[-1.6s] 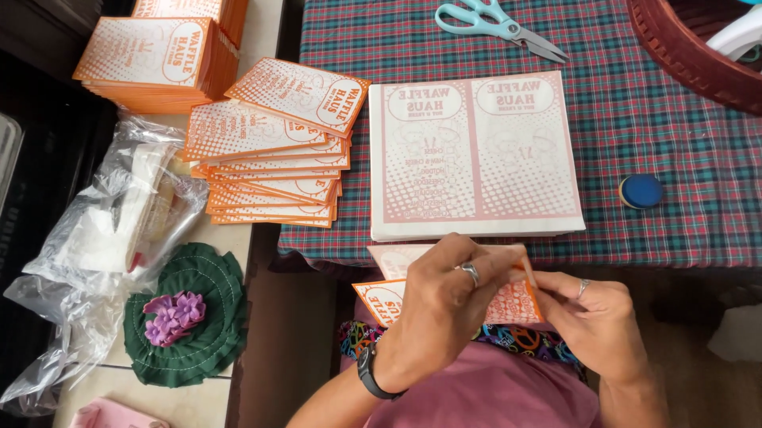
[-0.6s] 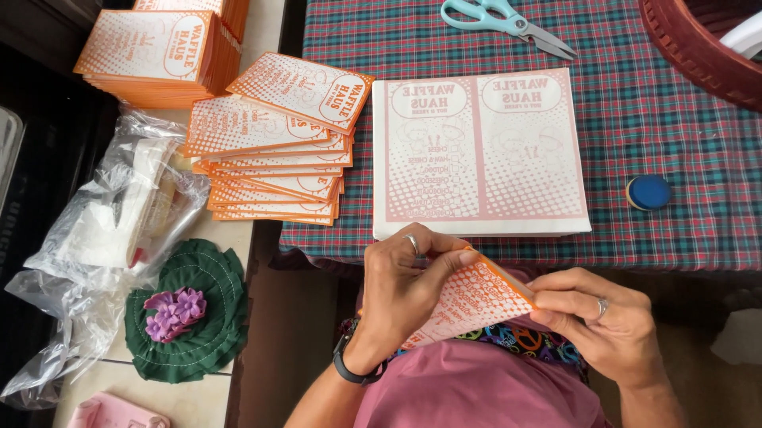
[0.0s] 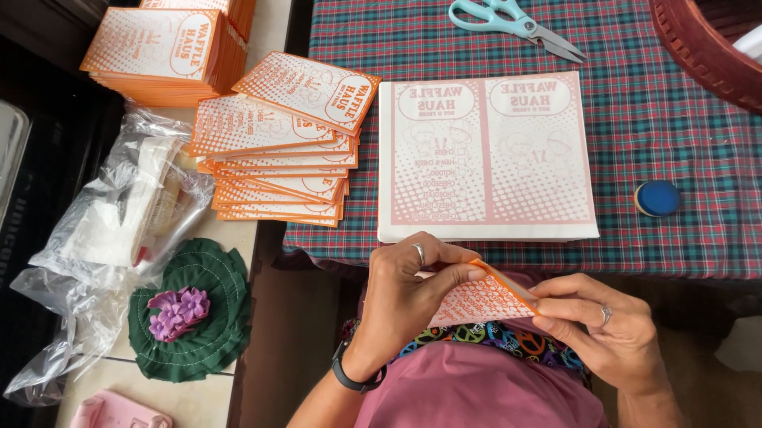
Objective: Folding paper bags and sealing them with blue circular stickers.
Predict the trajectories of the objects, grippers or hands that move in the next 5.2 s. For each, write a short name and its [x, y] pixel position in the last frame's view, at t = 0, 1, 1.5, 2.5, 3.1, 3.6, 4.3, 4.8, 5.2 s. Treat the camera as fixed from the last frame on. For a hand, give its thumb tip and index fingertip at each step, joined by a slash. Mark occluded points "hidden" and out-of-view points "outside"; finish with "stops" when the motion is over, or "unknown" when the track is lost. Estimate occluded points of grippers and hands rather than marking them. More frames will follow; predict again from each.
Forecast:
folded orange and white Waffle Haus paper bag: [474, 301] [505, 293] [494, 111] [478, 140] [481, 138] [476, 143] [476, 144] [476, 159] [474, 160]
round blue cap-like tool: [657, 199] [657, 199] [657, 199] [657, 199] [661, 197] [542, 199] [510, 96] [507, 176] [513, 91]
left hand: [479, 268]/[474, 260] [499, 261]/[492, 259] [457, 199]/[468, 186] [449, 216]/[444, 218] [450, 203]/[452, 201] [449, 210]/[452, 201] [446, 217]/[483, 206] [440, 234]/[479, 225] [447, 227]/[465, 184]
right hand: [537, 321]/[534, 312] [568, 299]/[590, 254] [578, 184]/[572, 186] [529, 214]/[516, 212] [648, 203]/[651, 184] [521, 209]/[529, 187] [492, 123]/[503, 94] [491, 194]/[495, 164] [492, 110]/[500, 82]

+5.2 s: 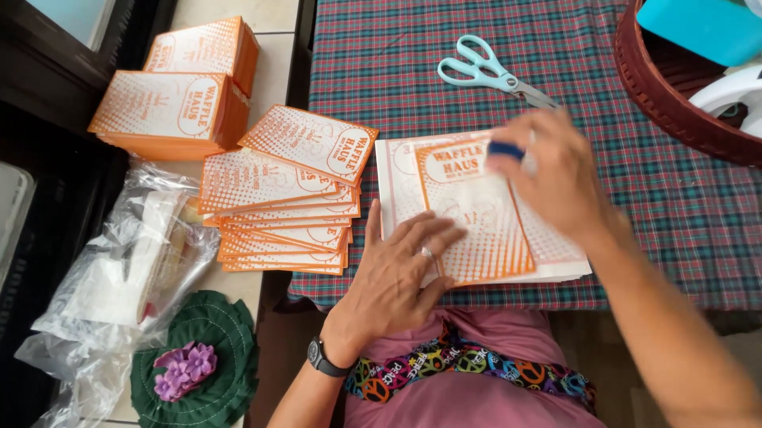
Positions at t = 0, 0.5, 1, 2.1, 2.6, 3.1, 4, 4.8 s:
folded orange and white Waffle Haus paper bag: [474, 214] [469, 201] [341, 160] [299, 169] stops
round blue cap-like tool: [506, 151] [612, 238] [653, 226] stops
unfolded Waffle Haus printed paper sheet: [548, 238] [548, 238] [548, 238] [548, 238] [548, 238] [548, 238] [478, 205] [478, 206]
left hand: [452, 276]/[467, 235] [453, 275]/[462, 250] [298, 213]/[299, 215] [448, 285]/[432, 270] [450, 286]/[433, 269] [456, 284]/[437, 266] [416, 287]/[405, 269] [412, 285]/[404, 276]
right hand: [486, 163]/[492, 140] [595, 238]/[605, 220] [631, 225]/[648, 206] [558, 282]/[557, 263] [559, 277]/[557, 262] [555, 271]/[558, 260] [556, 282]/[574, 250] [560, 279]/[571, 252]

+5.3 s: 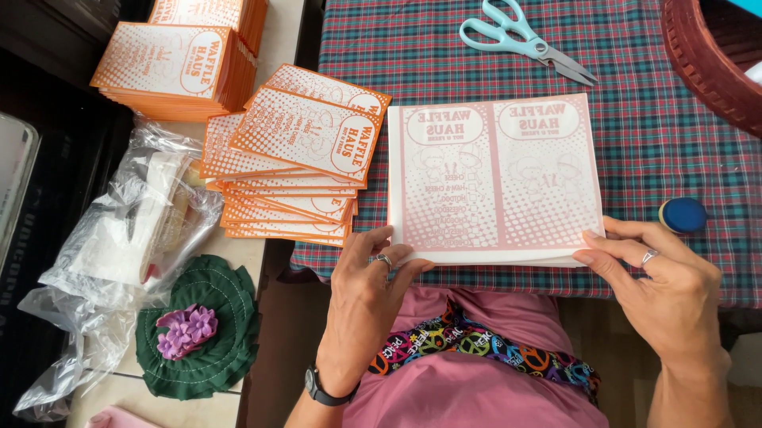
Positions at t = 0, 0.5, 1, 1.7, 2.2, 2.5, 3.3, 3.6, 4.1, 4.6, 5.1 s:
left hand: [424, 260]/[412, 251] [423, 261]/[415, 254] [421, 262]/[418, 257] [418, 259]/[416, 252] [416, 253]/[412, 250] [417, 255]/[413, 249] [425, 262]/[415, 255] [419, 258]/[414, 256] [415, 254]/[412, 250] [431, 267]/[404, 248] [421, 257]/[408, 231]
right hand: [580, 257]/[592, 234] [580, 260]/[593, 236] [577, 264]/[594, 237] [579, 262]/[594, 235] [521, 265]/[527, 246] [499, 262]/[502, 246] [505, 258]/[501, 242] [503, 263]/[501, 247] [503, 261]/[502, 248] [501, 247]/[503, 241] [499, 247]/[503, 240]

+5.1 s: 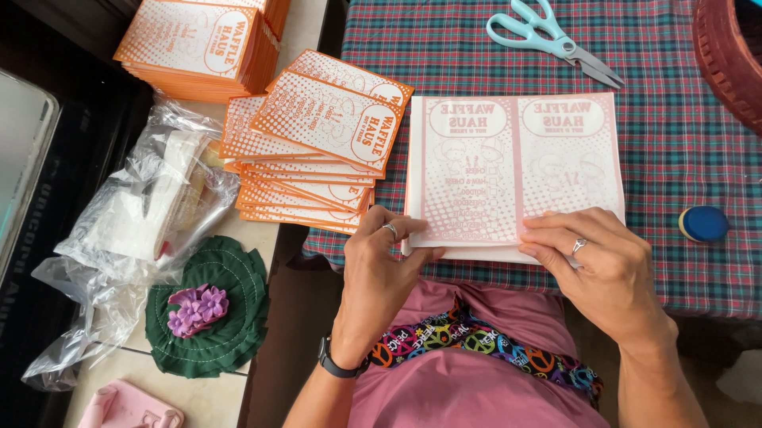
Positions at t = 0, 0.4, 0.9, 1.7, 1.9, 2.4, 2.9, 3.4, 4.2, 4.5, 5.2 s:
left hand: [437, 248]/[425, 222] [443, 231]/[424, 221] [456, 241]/[435, 207] [455, 230]/[440, 222] [451, 235]/[438, 222] [451, 218]/[445, 217] [454, 232]/[438, 216] [442, 236]/[434, 236] [430, 243]/[425, 239] [430, 234]/[424, 242] [431, 229]/[422, 237]
right hand: [518, 241]/[523, 234] [512, 258]/[521, 237] [518, 244]/[525, 236] [515, 256]/[524, 237] [516, 254]/[524, 238] [517, 252]/[527, 231] [524, 233]/[534, 228] [528, 244]/[526, 231] [531, 250]/[530, 235] [531, 246]/[540, 241] [529, 245]/[532, 238]

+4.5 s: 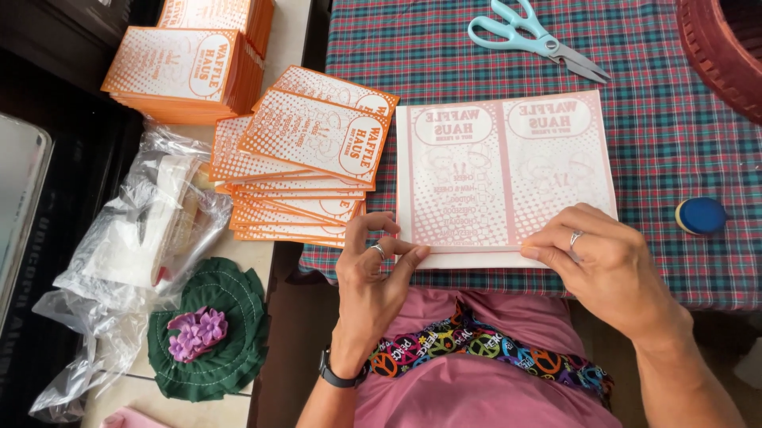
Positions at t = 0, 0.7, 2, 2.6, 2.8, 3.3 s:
left hand: [420, 246]/[415, 254] [422, 240]/[414, 248] [432, 266]/[446, 244] [442, 282]/[487, 246] [449, 284]/[501, 247] [458, 277]/[532, 245]
right hand: [523, 252]/[531, 247] [523, 250]/[526, 242] [524, 250]/[526, 243] [524, 250]/[528, 241] [552, 248]/[557, 240] [556, 247]/[565, 239]

